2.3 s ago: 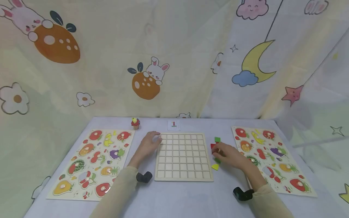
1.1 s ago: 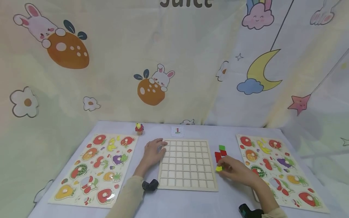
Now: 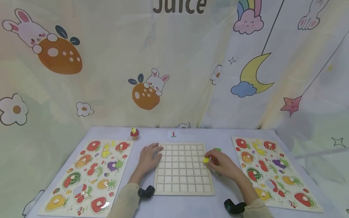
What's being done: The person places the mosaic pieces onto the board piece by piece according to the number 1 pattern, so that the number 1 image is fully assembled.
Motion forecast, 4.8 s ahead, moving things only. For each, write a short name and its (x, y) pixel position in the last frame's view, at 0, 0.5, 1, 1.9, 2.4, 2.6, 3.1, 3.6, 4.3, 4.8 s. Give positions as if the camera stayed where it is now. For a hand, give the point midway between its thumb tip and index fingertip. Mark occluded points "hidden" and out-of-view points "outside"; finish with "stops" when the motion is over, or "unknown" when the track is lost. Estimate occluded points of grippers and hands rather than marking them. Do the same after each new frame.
yellow square mosaic tile: (206, 160) (197, 156) (190, 156) (180, 152) (176, 152) stops
right hand: (207, 162) (198, 158) (192, 157) (181, 153) (177, 154) (177, 154) (176, 154) (176, 153) (177, 153) (184, 154)

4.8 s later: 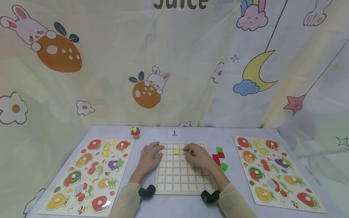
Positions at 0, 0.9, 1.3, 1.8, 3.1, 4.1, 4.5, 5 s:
red square mosaic tile: (221, 155) hidden hidden (222, 155) (222, 153) (218, 151) (214, 150) (208, 149)
right hand: (185, 154) (212, 155) (219, 155) (222, 157) (222, 155) (217, 153) (212, 152) (207, 152)

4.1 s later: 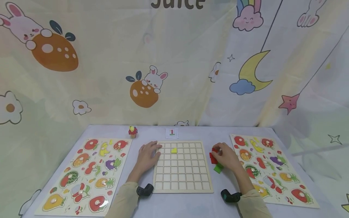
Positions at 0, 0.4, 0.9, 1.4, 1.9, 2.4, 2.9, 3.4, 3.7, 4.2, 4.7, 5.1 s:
red square mosaic tile: (215, 150) (211, 149) (205, 148) (202, 147) (200, 146) (193, 147) (186, 148) (182, 148) (181, 148) stops
right hand: (215, 152) (210, 151) (204, 151) (200, 150) (198, 149) (192, 149) (184, 150) (180, 151) (179, 151) (179, 151) (180, 151) (188, 152)

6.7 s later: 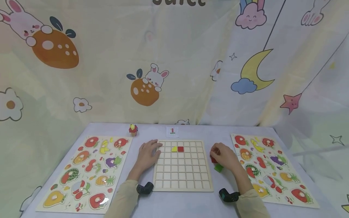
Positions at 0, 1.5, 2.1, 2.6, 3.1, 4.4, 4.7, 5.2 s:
red square mosaic tile: (212, 154) (212, 153) (207, 151) (203, 152) (197, 151) (184, 153) (183, 154) (181, 155)
right hand: (212, 153) (212, 154) (206, 152) (201, 152) (197, 152) (184, 154) (182, 155) (181, 156)

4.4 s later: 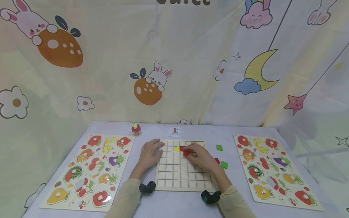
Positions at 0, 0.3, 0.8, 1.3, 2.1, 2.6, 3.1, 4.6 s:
right hand: (187, 154) (185, 155) (183, 156) (183, 156) (183, 155) (183, 156) (184, 155) (209, 156)

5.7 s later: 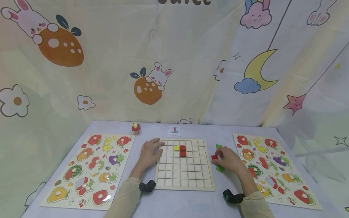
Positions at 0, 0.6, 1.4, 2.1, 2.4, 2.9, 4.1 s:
red square mosaic tile: (215, 157) (213, 156) (211, 155) (206, 154) (203, 155) (199, 153) (189, 157)
right hand: (215, 160) (215, 158) (212, 156) (207, 155) (203, 156) (199, 155) (189, 159)

